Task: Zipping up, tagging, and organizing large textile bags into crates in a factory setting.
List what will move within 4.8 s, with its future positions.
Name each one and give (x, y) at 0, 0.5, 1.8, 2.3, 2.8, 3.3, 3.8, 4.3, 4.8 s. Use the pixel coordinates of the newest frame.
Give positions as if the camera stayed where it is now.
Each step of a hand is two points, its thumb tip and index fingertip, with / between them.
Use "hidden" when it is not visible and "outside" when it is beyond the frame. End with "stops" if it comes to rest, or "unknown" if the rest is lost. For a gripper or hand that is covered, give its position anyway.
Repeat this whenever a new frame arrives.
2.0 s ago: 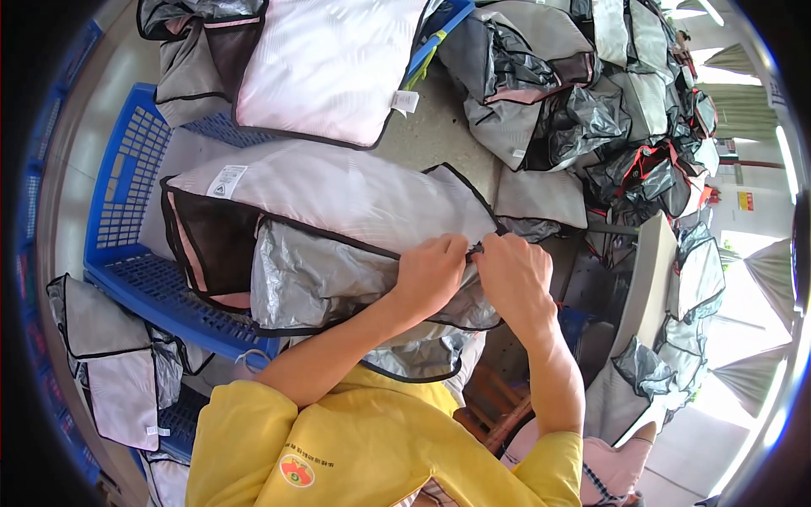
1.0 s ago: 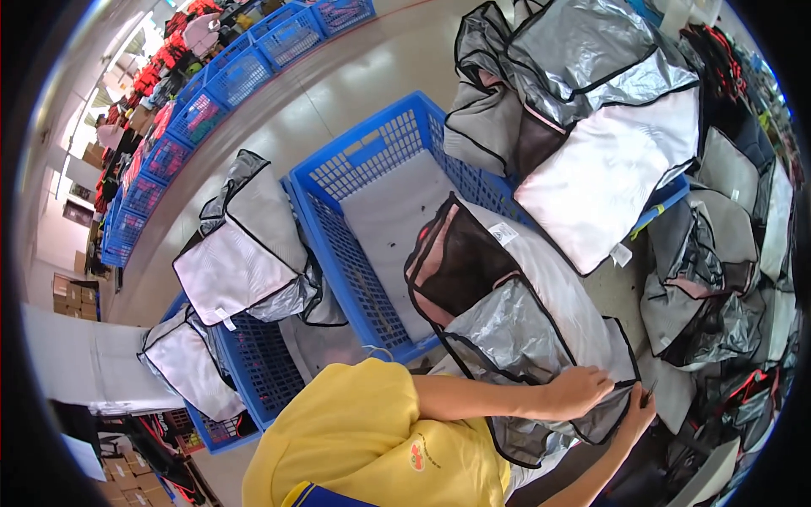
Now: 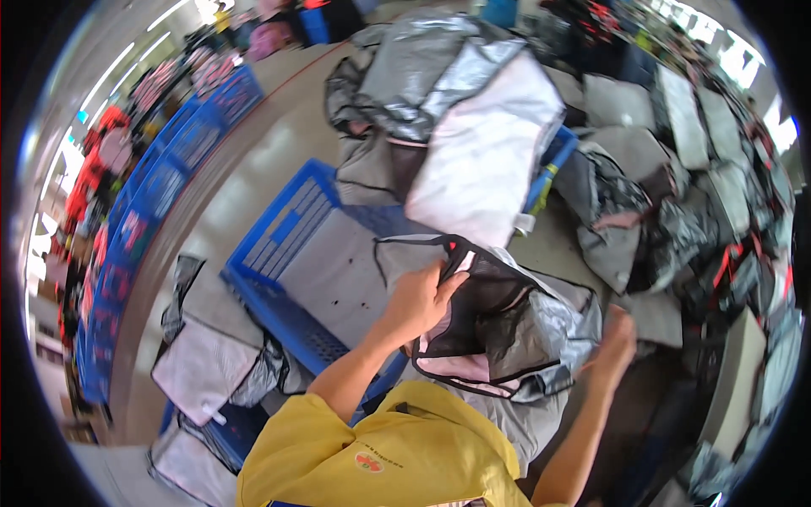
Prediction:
grey and silver textile bag with black, pink and red trim: (494, 317) (518, 332) (514, 334) stops
small black thread snips with orange cord: (579, 314) (530, 294) (517, 296) (516, 312) (516, 313) (517, 312) (516, 313) (507, 313) (505, 339)
left hand: (465, 277)/(447, 274) (485, 293)/(476, 247) (493, 306)/(491, 270) (489, 308)/(487, 273) (488, 310)/(487, 275) (488, 312)/(486, 276) (485, 315)/(489, 280) (480, 317)/(486, 281) (473, 318)/(476, 285)
right hand: (622, 320)/(610, 315) (518, 295)/(536, 282) (517, 306)/(517, 301) (503, 310)/(522, 303) (502, 312)/(520, 304) (504, 311)/(522, 305) (504, 314)/(521, 303) (500, 315)/(514, 306) (489, 334)/(506, 323)

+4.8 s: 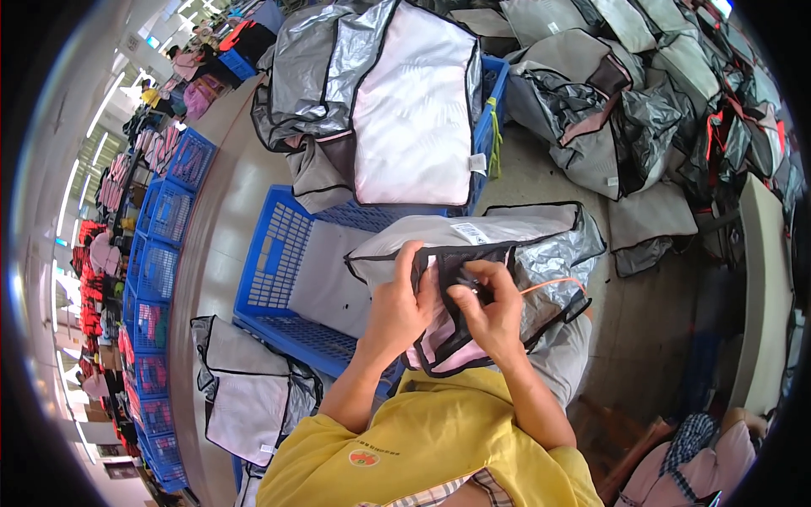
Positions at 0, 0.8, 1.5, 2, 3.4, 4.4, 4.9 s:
grey and silver textile bag with black, pink and red trim: (475, 276) (469, 279) (474, 277) (472, 279) (496, 269) (590, 258) (597, 296)
small black thread snips with orange cord: (474, 285) (477, 299) (482, 320) (481, 321) (591, 245) hidden hidden
left hand: (431, 276)/(419, 243) (424, 305)/(425, 304) (427, 324)/(432, 320) (425, 325)/(435, 317) (391, 271)/(377, 255) (530, 254)/(511, 253) (584, 195)/(589, 186)
right hand: (454, 286)/(470, 269) (461, 304)/(465, 288) (475, 323)/(490, 315) (474, 325)/(486, 318) (570, 234)/(564, 248) (678, 274)/(665, 255) (676, 347)/(670, 328)

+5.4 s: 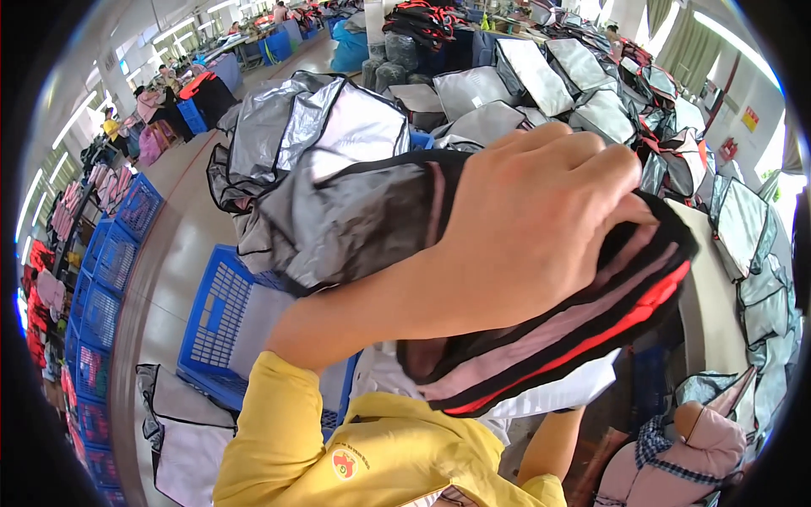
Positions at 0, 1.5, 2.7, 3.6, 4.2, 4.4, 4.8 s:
grey and silver textile bag with black, pink and red trim: (469, 279) (403, 337) (398, 338) stops
left hand: (616, 220)/(594, 205) (500, 313)/(494, 280) (496, 318)/(493, 286) stops
right hand: (568, 373)/(559, 366) (513, 320)/(524, 304) (519, 320)/(521, 304) (517, 315)/(523, 304) (519, 311)/(523, 303) (519, 311)/(523, 303) (509, 309)/(515, 300)

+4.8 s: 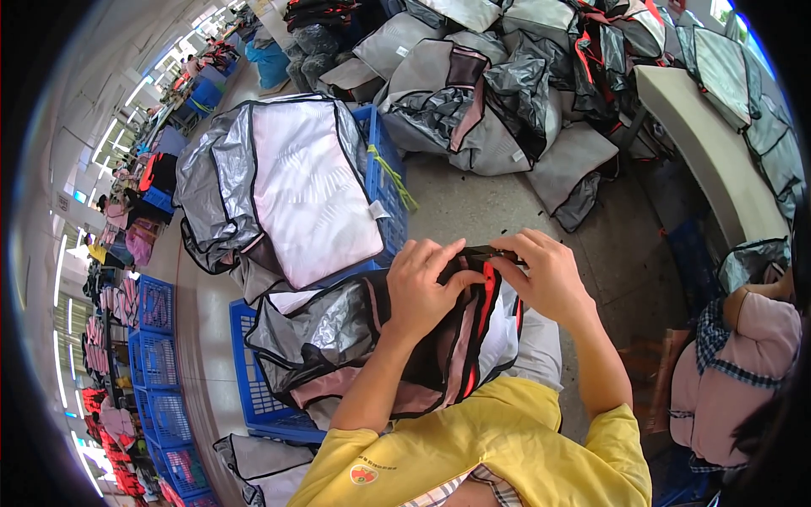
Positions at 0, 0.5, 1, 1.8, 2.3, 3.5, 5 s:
grey and silver textile bag with black, pink and red trim: (384, 340) (386, 339) (392, 341) (399, 342) (403, 342) (403, 341) (349, 273)
small black thread snips with orange cord: (502, 253) (507, 252) (513, 279) (507, 275) (512, 278) (503, 274) (559, 310)
left hand: (481, 277)/(463, 244) (468, 265)/(470, 245) (470, 266)/(477, 249) (471, 264)/(471, 257) (467, 254)/(462, 252) (465, 253)/(461, 253) (224, 336)/(219, 321)
right hand: (497, 262)/(500, 249) (507, 259)/(508, 251) (504, 287)/(518, 274) (499, 285)/(514, 272) (505, 286)/(518, 275) (499, 284)/(513, 272) (550, 306)/(555, 305)

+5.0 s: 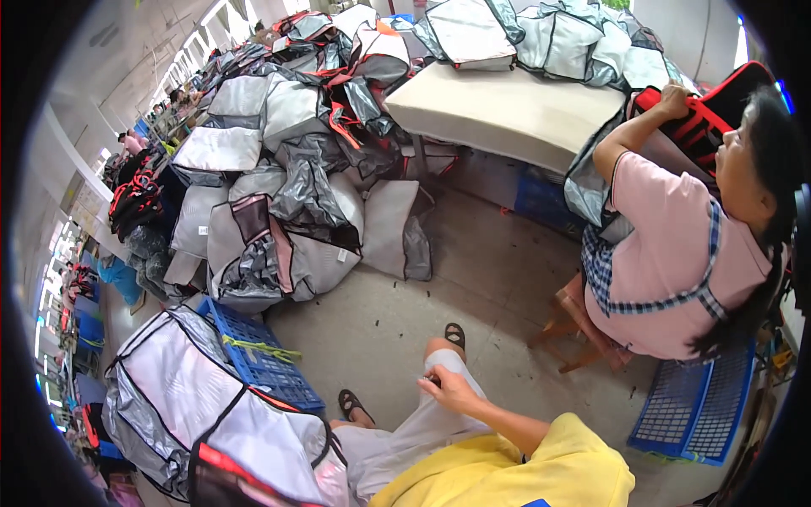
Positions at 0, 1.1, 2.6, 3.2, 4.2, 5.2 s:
grey and silver textile bag with white panel and black trim: (184, 387) (184, 387) (185, 418) (238, 453) (302, 415) (185, 375)
small black thread snips with orange cord: (431, 378) (429, 382) (393, 402) (299, 400) (347, 387) (246, 397)
left hand: outside (250, 299)/(237, 287) (147, 429)/(151, 440) outside outside outside
right hand: (418, 383)/(426, 376) (425, 387)/(432, 377) (385, 398)/(386, 394) (283, 404)/(281, 410) (333, 396)/(327, 387) (229, 405)/(232, 407)

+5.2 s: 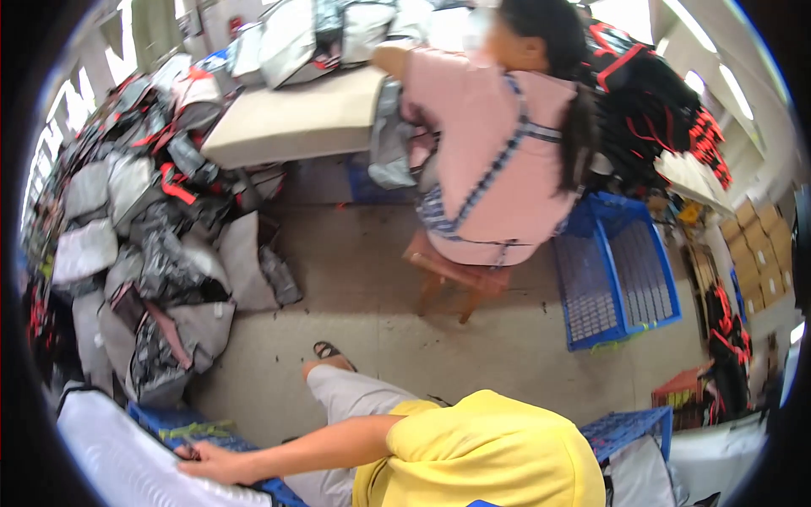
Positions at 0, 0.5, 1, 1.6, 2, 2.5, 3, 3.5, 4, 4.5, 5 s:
grey and silver textile bag with white panel and black trim: (139, 463) (266, 495) (262, 499) (261, 504) (264, 503) (261, 501) (260, 505) outside outside outside outside
small black thread snips with orange cord: (188, 452) (290, 426) (297, 426) (299, 429) (298, 426) (298, 432) (297, 438) (261, 438) (218, 434) (219, 424) (214, 439)
left hand: outside outside outside/(231, 506) outside outside outside outside (227, 500)/outside outside (229, 505)/outside outside
right hand: (178, 465)/(184, 469) (283, 437)/(283, 438) (291, 438)/(285, 436) (295, 441)/(291, 443) (295, 439)/(292, 441) (293, 444)/(291, 445) (290, 450)/(286, 451) (275, 418)/(273, 413) (219, 440)/(216, 428) (219, 433)/(215, 421) (225, 451)/(208, 442)

